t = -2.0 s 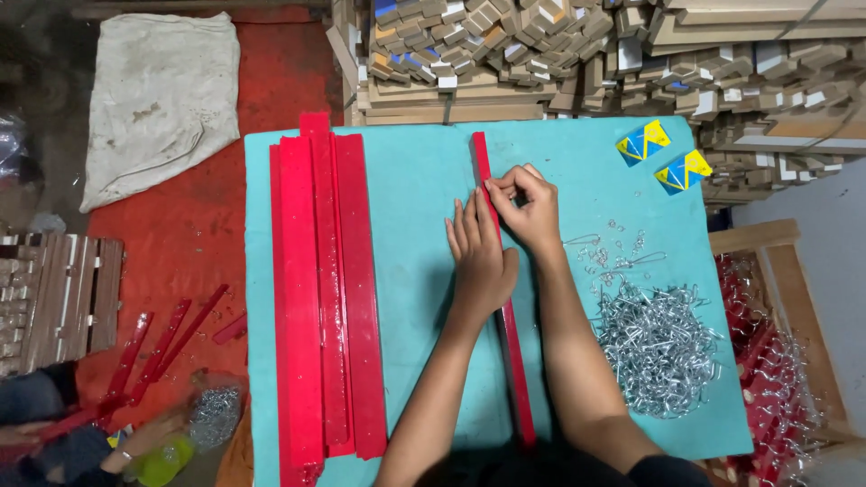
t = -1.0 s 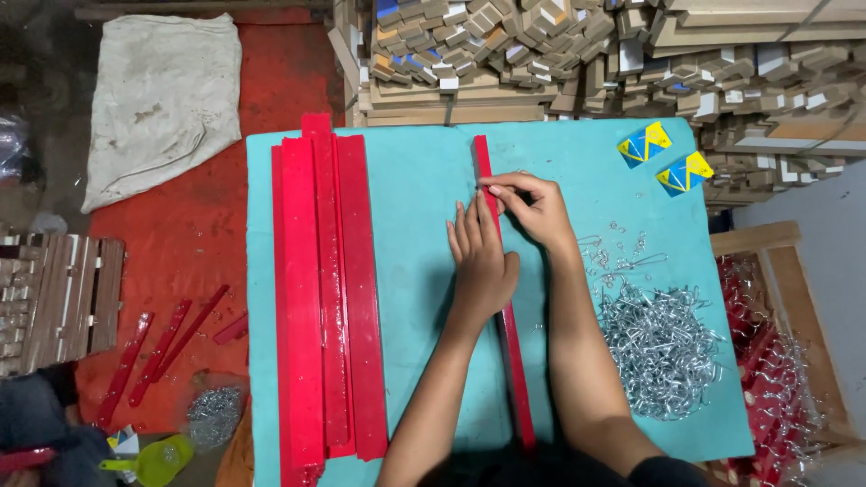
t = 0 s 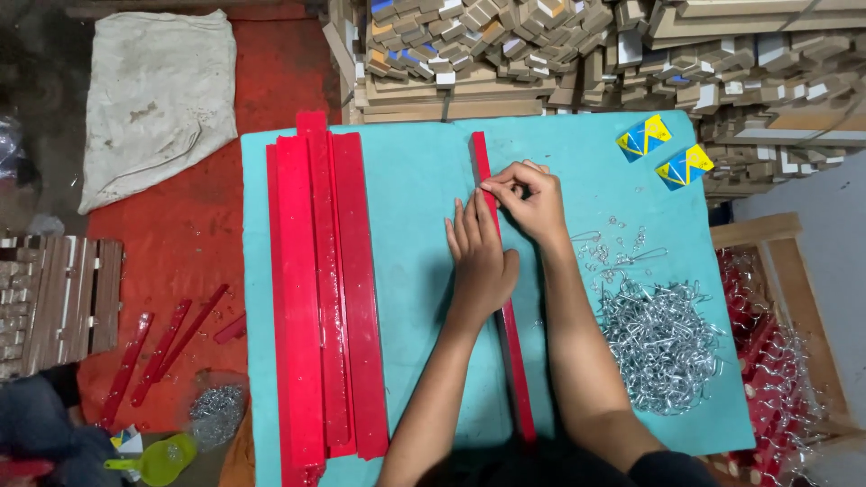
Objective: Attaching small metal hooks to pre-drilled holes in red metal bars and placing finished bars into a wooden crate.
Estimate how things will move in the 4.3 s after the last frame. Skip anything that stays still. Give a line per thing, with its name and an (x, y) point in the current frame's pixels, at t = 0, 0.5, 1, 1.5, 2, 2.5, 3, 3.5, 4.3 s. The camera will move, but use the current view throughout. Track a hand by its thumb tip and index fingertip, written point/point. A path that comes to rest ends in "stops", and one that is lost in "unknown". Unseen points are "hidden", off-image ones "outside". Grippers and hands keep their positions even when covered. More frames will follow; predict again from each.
red bar: (502, 287) (502, 286) (503, 287) (504, 288) (503, 293) (504, 294) (509, 294) (512, 275) (512, 266)
small screw eye: (483, 184) (484, 183) (483, 180) (489, 186) (499, 181) (510, 176) stops
small screw eye: hidden hidden hidden hidden hidden hidden hidden (613, 225) (529, 377)
left hand: (504, 262)/(481, 193) (504, 261)/(481, 191) (504, 263)/(482, 192) (503, 265)/(481, 195) (505, 260)/(478, 195) (511, 292)/(484, 227) (542, 422)/(512, 353) (538, 401)/(511, 328) (535, 391)/(533, 378)
right hand: (483, 184)/(489, 183) (489, 185)/(486, 183) (487, 187)/(483, 182) (485, 188)/(489, 186) (482, 180)/(490, 189) (604, 188)/(606, 188) (616, 208)/(615, 208) (627, 230)/(621, 222) (526, 381)/(529, 368)

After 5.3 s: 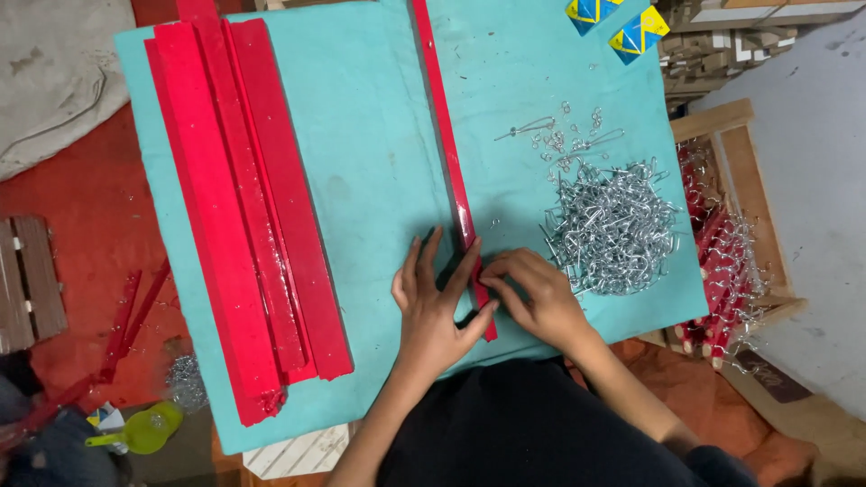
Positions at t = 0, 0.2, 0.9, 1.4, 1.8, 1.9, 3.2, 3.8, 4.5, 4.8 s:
right hand: (489, 279)/(488, 278) (481, 282)/(490, 285) (490, 278)/(486, 279) (481, 294)/(480, 274) (475, 288)/(492, 293) (474, 289)/(488, 290) (487, 279)/(483, 286) (485, 286)/(486, 286) (483, 284)/(489, 284) (478, 292)/(485, 281)

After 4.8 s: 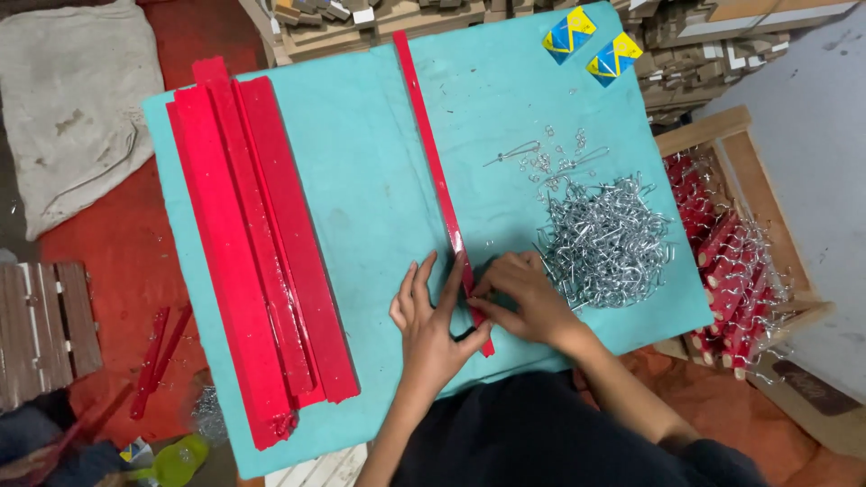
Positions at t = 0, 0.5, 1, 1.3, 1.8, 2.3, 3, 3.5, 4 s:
red bar: (444, 193) (441, 193) (439, 195) (440, 195) (426, 198) stops
metal hook: hidden hidden hidden hidden hidden (528, 240) (489, 314) (488, 327) (488, 328)
left hand: (491, 322)/(464, 257) (488, 322)/(463, 255) (494, 320)/(463, 256) (491, 321)/(466, 255) (469, 323)/(440, 266) (472, 327)/(455, 282) (473, 334)/(467, 305) (469, 360)/(460, 314) (470, 358)/(462, 312)
right hand: (471, 308)/(477, 298) (466, 301)/(482, 301) (472, 298)/(471, 294) (464, 295)/(484, 303) (562, 218)/(556, 191) (536, 242)/(532, 234) (489, 311)/(478, 291) (486, 324)/(480, 319) (489, 322)/(486, 317)

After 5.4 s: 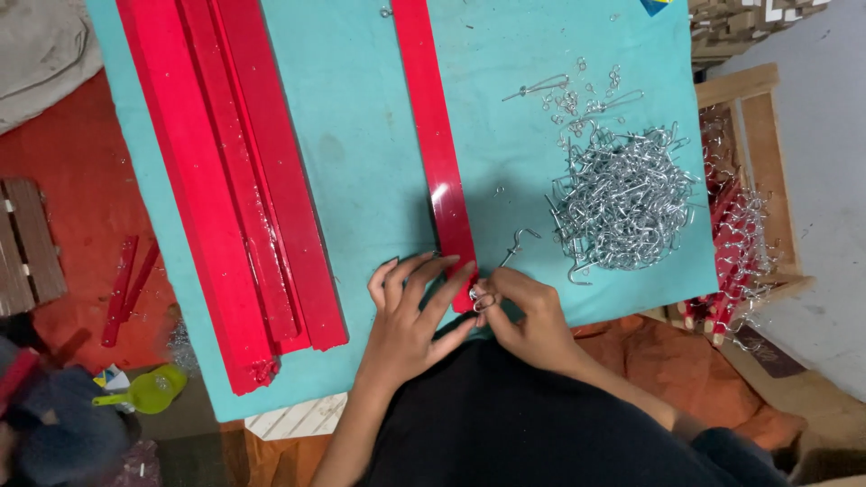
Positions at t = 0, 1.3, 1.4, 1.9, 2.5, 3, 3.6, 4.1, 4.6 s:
metal hook: (517, 243) (478, 253) (467, 255) (481, 216) (480, 219) hidden hidden hidden (457, 232)
left hand: (480, 315)/(475, 267) (460, 255)/(468, 257) (449, 248)/(462, 256) (464, 269)/(452, 215) (466, 269)/(450, 215) (452, 256)/(477, 221) (445, 260)/(479, 220) (440, 259)/(458, 224) (438, 267)/(452, 228)
right hand: (477, 297)/(478, 308) (486, 284)/(481, 243) (481, 276)/(481, 248) (492, 219)/(485, 209) (493, 221)/(484, 212) (465, 230)/(445, 215) (551, 138)/(570, 104) (581, 165)/(583, 158) (617, 203)/(668, 153)

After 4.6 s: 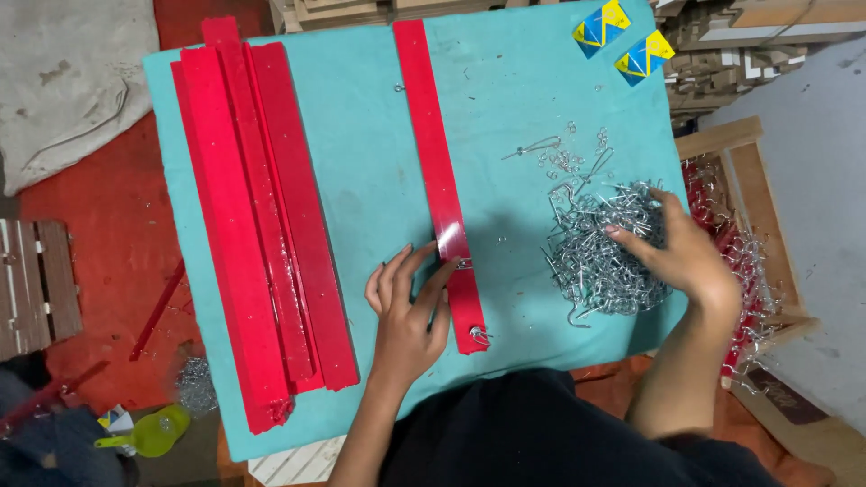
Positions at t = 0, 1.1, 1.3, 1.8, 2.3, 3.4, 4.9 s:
metal hook: hidden hidden hidden (546, 218) (504, 231) (461, 175) hidden
pile of metal hooks: (612, 248) (558, 248) stops
left hand: (443, 297)/(455, 261) (440, 290)/(458, 259) (452, 282)/(459, 249) (527, 249)/(516, 200) (499, 252)/(504, 239) (429, 233)/(437, 192) (422, 219)/(452, 169)
right hand: (610, 237)/(656, 191) (586, 222)/(591, 223) (585, 205)/(590, 210) (551, 223)/(564, 235) (511, 220)/(511, 222) (470, 172)/(470, 182) (506, 245)/(492, 219)

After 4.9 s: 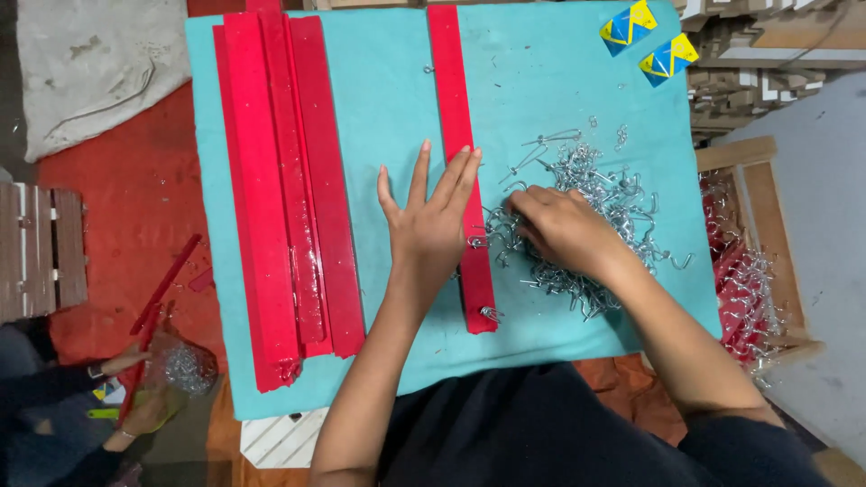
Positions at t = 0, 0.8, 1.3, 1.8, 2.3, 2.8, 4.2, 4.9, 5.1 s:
metal hook: hidden hidden (529, 226) (503, 139) (471, 93) (470, 91) (461, 88) (465, 89) (470, 90)
left hand: (445, 198)/(480, 149) (464, 209)/(483, 173) (525, 235)/(525, 215) (461, 182)/(455, 140) (480, 187)/(465, 147) (476, 186)/(466, 152) (471, 186)/(468, 160) stops
right hand: (522, 233)/(511, 207) (520, 233)/(524, 221) (538, 228)/(543, 217) (514, 137)/(505, 132) (473, 87)/(476, 93) (474, 83)/(478, 91) (466, 88)/(463, 97) (466, 91)/(466, 93) (482, 88)/(474, 92)

